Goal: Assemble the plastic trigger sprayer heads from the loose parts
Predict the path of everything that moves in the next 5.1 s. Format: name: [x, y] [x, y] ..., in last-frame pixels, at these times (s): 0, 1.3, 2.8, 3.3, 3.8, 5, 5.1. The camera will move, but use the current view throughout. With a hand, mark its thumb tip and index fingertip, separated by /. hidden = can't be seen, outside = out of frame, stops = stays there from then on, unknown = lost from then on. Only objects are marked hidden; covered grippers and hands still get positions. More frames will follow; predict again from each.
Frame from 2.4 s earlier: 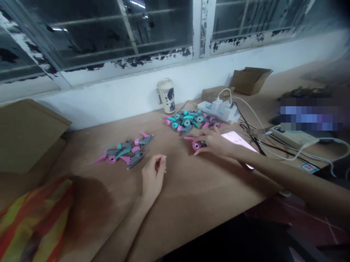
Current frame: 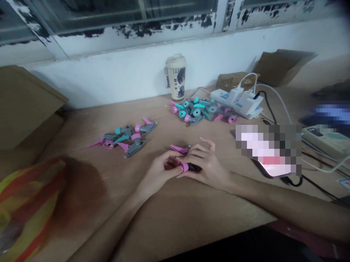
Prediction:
pink and gray sprayer head: [188, 164] [188, 159] [190, 158] [189, 159] [189, 156] [142, 120] [132, 125]
left hand: [185, 168]/[186, 158] [174, 163]/[176, 166] [180, 163]/[181, 162] [180, 164]/[179, 166] [182, 162]/[187, 165] [149, 149]/[152, 150] [159, 157]/[162, 157]
right hand: [182, 170]/[180, 164] [183, 162]/[183, 157] [182, 166]/[182, 157] [182, 164]/[181, 159] [182, 162]/[182, 155] [134, 126]/[137, 118] [123, 130]/[128, 122]

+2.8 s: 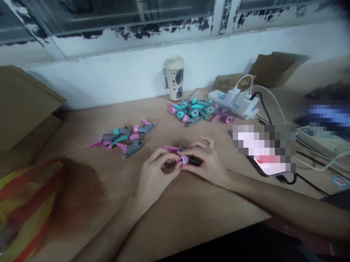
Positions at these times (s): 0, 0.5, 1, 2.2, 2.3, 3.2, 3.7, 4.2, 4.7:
pink and gray sprayer head: [188, 158] [187, 159] [187, 156] [142, 121] [133, 125] [126, 130] stops
pink and gray sprayer head: [190, 120] [190, 120] [190, 120] [190, 120] [190, 120] [189, 120] [189, 140] [181, 156] [183, 163]
left hand: [178, 163]/[179, 162] [178, 164]/[177, 166] [180, 162]/[185, 165] [147, 150]/[151, 150] [158, 157]/[160, 158] [162, 158]/[163, 158] [168, 160]/[170, 162] [171, 156]/[174, 155] [181, 168]/[177, 164]
right hand: [180, 166]/[180, 157] [180, 164]/[179, 159] [180, 162]/[181, 155] [132, 126]/[136, 119] [121, 131]/[126, 123] [181, 127]/[189, 119] [190, 145]/[184, 133] [180, 163]/[176, 154] [180, 170]/[178, 164]

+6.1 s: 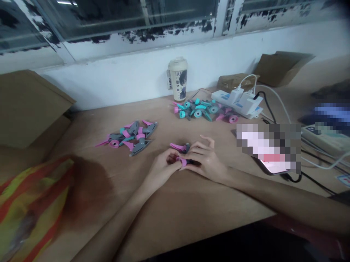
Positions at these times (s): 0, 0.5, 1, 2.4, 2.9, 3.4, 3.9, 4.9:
pink and gray sprayer head: [186, 160] [188, 160] [189, 158] [188, 154] [188, 156] [186, 156] [190, 153] [190, 150]
left hand: [184, 163]/[183, 160] [187, 163]/[183, 162] [186, 160]/[184, 159] [185, 159]/[184, 154] [183, 162]/[182, 156] [180, 163]/[182, 153] [180, 158]/[180, 153] [179, 154]/[179, 156]
right hand: [183, 165]/[180, 159] [185, 166]/[184, 163] [184, 163]/[183, 161] [185, 162]/[181, 154] [185, 166]/[177, 156] [184, 163]/[178, 157] [185, 159]/[182, 151] [185, 160]/[183, 148]

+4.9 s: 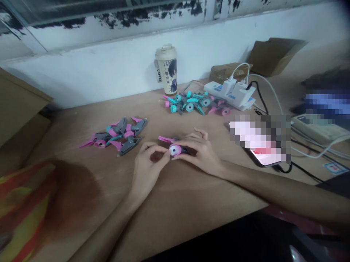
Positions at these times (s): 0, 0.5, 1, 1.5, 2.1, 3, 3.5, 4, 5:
pink and gray sprayer head: [178, 149] [179, 151] [179, 150] [179, 149] [180, 151] [177, 153] [176, 152] [162, 132] [137, 131]
left hand: [169, 152]/[169, 154] [171, 155]/[171, 152] [172, 156]/[172, 153] [171, 156]/[175, 157] [171, 157]/[175, 153] [172, 155]/[173, 158] [166, 152]/[170, 154] [152, 156]/[158, 153] [153, 149]/[161, 151]
right hand: [175, 158]/[173, 146] [175, 159]/[171, 148] [176, 157]/[172, 149] [177, 156]/[173, 146] [177, 157]/[170, 146] [176, 158]/[170, 150] [173, 162]/[171, 150] [157, 136]/[157, 128] [172, 119]/[173, 107]

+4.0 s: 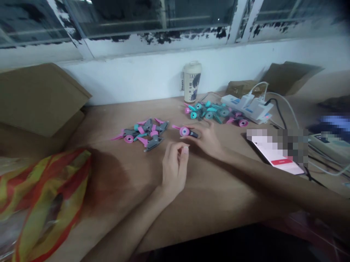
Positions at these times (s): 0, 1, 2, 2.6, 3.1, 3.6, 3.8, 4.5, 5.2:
pink and gray sprayer head: [188, 132] [163, 130] stops
pile of teal and pink sprayer heads: [213, 113] [213, 113] [209, 109] [206, 119] [203, 122] [203, 120] [203, 121] [209, 119] [209, 119]
teal and gray sprayer head: hidden hidden hidden [200, 127] [197, 129] [197, 129] [197, 129] [197, 129] [195, 135]
left hand: [186, 150]/[189, 148] [183, 145]/[187, 149] [203, 100]/[200, 100] [197, 92]/[197, 97] [211, 104]/[208, 104] [206, 103]/[202, 108] [202, 103]/[197, 109] [209, 143]/[210, 144] [202, 139]/[193, 133]
right hand: [184, 135]/[183, 129] [196, 122]/[197, 112] [210, 116]/[216, 102] [221, 125]/[224, 109] [215, 125]/[219, 110] unknown

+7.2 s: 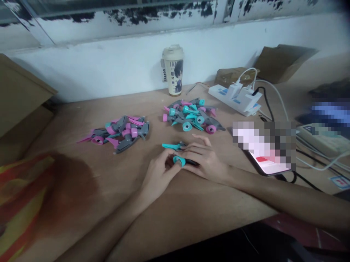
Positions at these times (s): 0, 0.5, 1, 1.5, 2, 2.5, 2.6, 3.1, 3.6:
teal and gray sprayer head: [182, 158] [183, 157] [185, 157] [188, 148] [187, 153] [184, 157] stops
small white gasket: hidden hidden hidden [172, 151] [183, 155] [181, 158] [181, 159] [180, 159] hidden
left hand: [181, 162]/[180, 161] [177, 163]/[177, 157] [175, 162]/[177, 164] [167, 156]/[169, 158] [175, 158]/[174, 163] [176, 161]/[174, 161] [176, 162]/[176, 162] [178, 163]/[177, 162] [179, 164]/[179, 163]
right hand: [183, 165]/[178, 159] [183, 162]/[180, 158] [184, 160]/[182, 156] [183, 158]/[186, 149] [182, 162]/[180, 154] [182, 164]/[178, 155] [182, 164]/[178, 155] [182, 163]/[179, 155] [183, 164]/[179, 158]

